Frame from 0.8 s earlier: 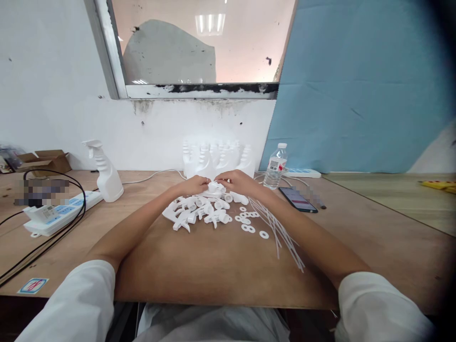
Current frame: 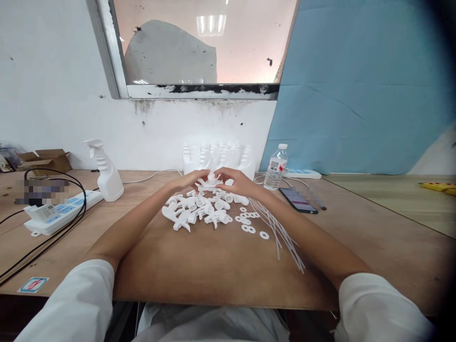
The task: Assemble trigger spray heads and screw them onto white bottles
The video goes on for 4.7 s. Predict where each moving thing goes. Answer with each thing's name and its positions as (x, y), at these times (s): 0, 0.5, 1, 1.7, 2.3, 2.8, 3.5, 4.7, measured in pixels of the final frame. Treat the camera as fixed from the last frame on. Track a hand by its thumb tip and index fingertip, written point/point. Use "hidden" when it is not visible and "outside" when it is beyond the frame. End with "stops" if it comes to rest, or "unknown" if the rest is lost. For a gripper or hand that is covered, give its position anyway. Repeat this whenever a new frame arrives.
thin white dip tube: hidden hidden hidden hidden hidden hidden (264, 211) (263, 134)
white ring washer: (229, 182) (226, 184) (218, 176) (215, 177) (217, 180) hidden hidden hidden
left hand: (212, 173)/(212, 185) (211, 183)/(212, 184) (213, 181)/(213, 179) (219, 182)/(217, 182) (219, 188)/(218, 182) (217, 186)/(218, 178) (217, 188)/(214, 180) (219, 192)/(218, 185)
right hand: (217, 186)/(214, 179) (216, 188)/(211, 181) (214, 180)/(212, 172) (215, 180)/(212, 178) (217, 182)/(213, 178) (217, 182)/(212, 176) (249, 200)/(253, 199) (237, 156)/(242, 153)

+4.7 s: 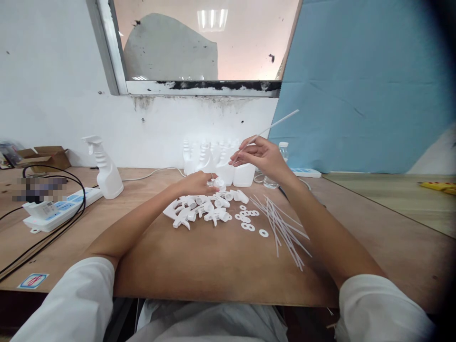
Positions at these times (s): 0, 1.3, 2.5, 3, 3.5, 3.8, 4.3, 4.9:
white trigger spray head: (217, 182) (222, 207) (219, 226) (219, 225) (221, 217) (235, 200) (288, 167) (291, 168)
white plastic bottle: (205, 160) (205, 160) (205, 160) (205, 160) (205, 160) (205, 160) (205, 169) (197, 168)
thin white dip tube: (265, 131) (236, 168) (248, 180) (224, 194) (236, 184) (243, 179) (255, 170) (259, 169)
left hand: (219, 190)/(218, 183) (226, 212)/(221, 213) (223, 233)/(221, 228) (225, 233)/(223, 228) (225, 208)/(220, 214) (218, 198)/(222, 195) (204, 171)/(200, 164) (184, 167)/(190, 160)
right hand: (238, 154)/(243, 150) (223, 189)/(224, 191) (218, 213)/(223, 218) (218, 216)/(225, 220) (230, 214)/(218, 202) (235, 205)/(228, 194) (286, 161)/(279, 164) (297, 163)/(291, 163)

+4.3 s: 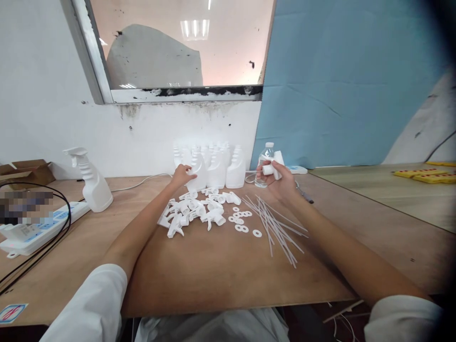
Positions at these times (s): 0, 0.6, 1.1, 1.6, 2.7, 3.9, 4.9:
white trigger spray head: (274, 167) (277, 168) (268, 170) (249, 151) (210, 161) (208, 165) (208, 165)
white plastic bottle: (197, 174) (188, 173) (189, 175) (201, 187) (207, 217) (204, 220) (203, 222)
left hand: (196, 176)/(191, 169) (175, 173)/(181, 166) (186, 178)/(190, 169) (199, 185)/(202, 173) (193, 156)/(208, 140) (208, 163)/(211, 160) (208, 165)/(209, 162)
right hand: (272, 162)/(266, 165) (282, 162)/(277, 163) (267, 164)/(263, 168) (242, 150)/(236, 156) (208, 167)/(207, 166) (208, 176)/(203, 177) (203, 180)/(202, 181)

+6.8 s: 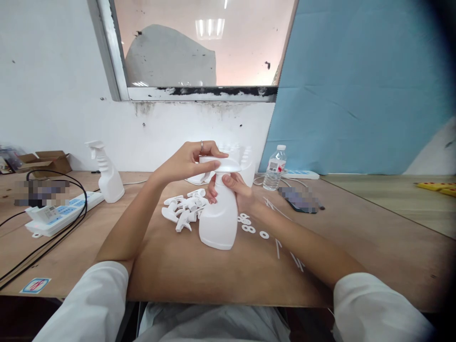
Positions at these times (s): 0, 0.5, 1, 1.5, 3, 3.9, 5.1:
white trigger spray head: (222, 165) (223, 166) (225, 166) (214, 163) (102, 144) (108, 150) (108, 150)
white plastic bottle: (219, 218) (219, 219) (221, 220) (213, 220) (119, 180) stops
white ring washer: hidden hidden hidden hidden (241, 218) (239, 221) (226, 218)
left hand: (222, 165)/(221, 163) (224, 167)/(225, 164) (206, 134)/(207, 148) (215, 160)/(205, 162) (113, 139)/(96, 139) (223, 228)/(229, 215) (217, 223)/(223, 214)
right hand: (224, 177)/(217, 184) (214, 193)/(201, 184) (218, 194)/(208, 189) (204, 193)/(196, 178) (272, 228)/(248, 217) (239, 225)/(237, 223) (230, 225)/(222, 219)

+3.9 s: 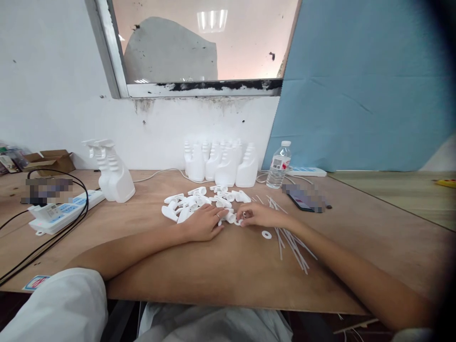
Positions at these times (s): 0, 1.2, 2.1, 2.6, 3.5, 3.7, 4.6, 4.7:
white trigger spray head: (228, 217) (220, 219) (220, 221) (217, 222) stops
white ring washer: (240, 220) (226, 217) (225, 220) hidden hidden hidden (224, 222) (224, 223)
left hand: (224, 227)/(230, 214) (218, 222)/(224, 212) (223, 226)/(222, 221) (223, 227)/(222, 221) (223, 228)/(221, 224) (224, 229)/(221, 225) (224, 230)/(221, 218) (224, 231)/(222, 219)
right hand: (241, 224)/(239, 222) (231, 224)/(222, 218) (228, 223)/(223, 220) (229, 223)/(224, 223) (230, 223)/(225, 224) (231, 223)/(226, 226) (230, 229)/(224, 224) (229, 230)/(222, 223)

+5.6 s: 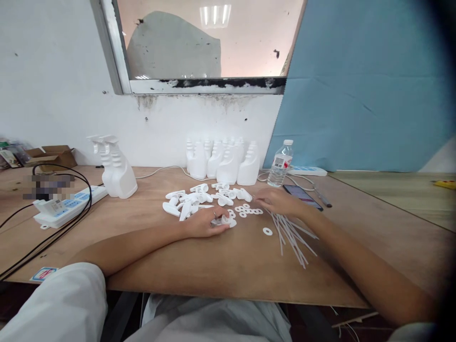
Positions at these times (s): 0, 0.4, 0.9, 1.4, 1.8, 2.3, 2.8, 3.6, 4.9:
white trigger spray head: (224, 221) (224, 222) (224, 221) (225, 220) (225, 219) (226, 220) (224, 219) (223, 218) (327, 114)
thin white dip tube: (288, 217) (290, 216) (277, 192) (268, 174) (268, 180) (268, 181) (255, 179) (229, 192) (280, 130)
left hand: (226, 227)/(227, 218) (227, 226)/(228, 219) (226, 227)/(228, 219) (227, 228)/(229, 215) (227, 227)/(230, 214) (227, 227)/(231, 214) (227, 226)/(231, 213) (228, 225)/(222, 211) (238, 155)/(231, 149)
right hand: (256, 201)/(257, 206) (276, 204)/(270, 208) (268, 195)/(268, 196) (250, 192)/(249, 193) (244, 199)/(242, 201) (244, 201)/(241, 202) (231, 209)/(231, 212) (224, 210)/(227, 214) (307, 122)/(329, 116)

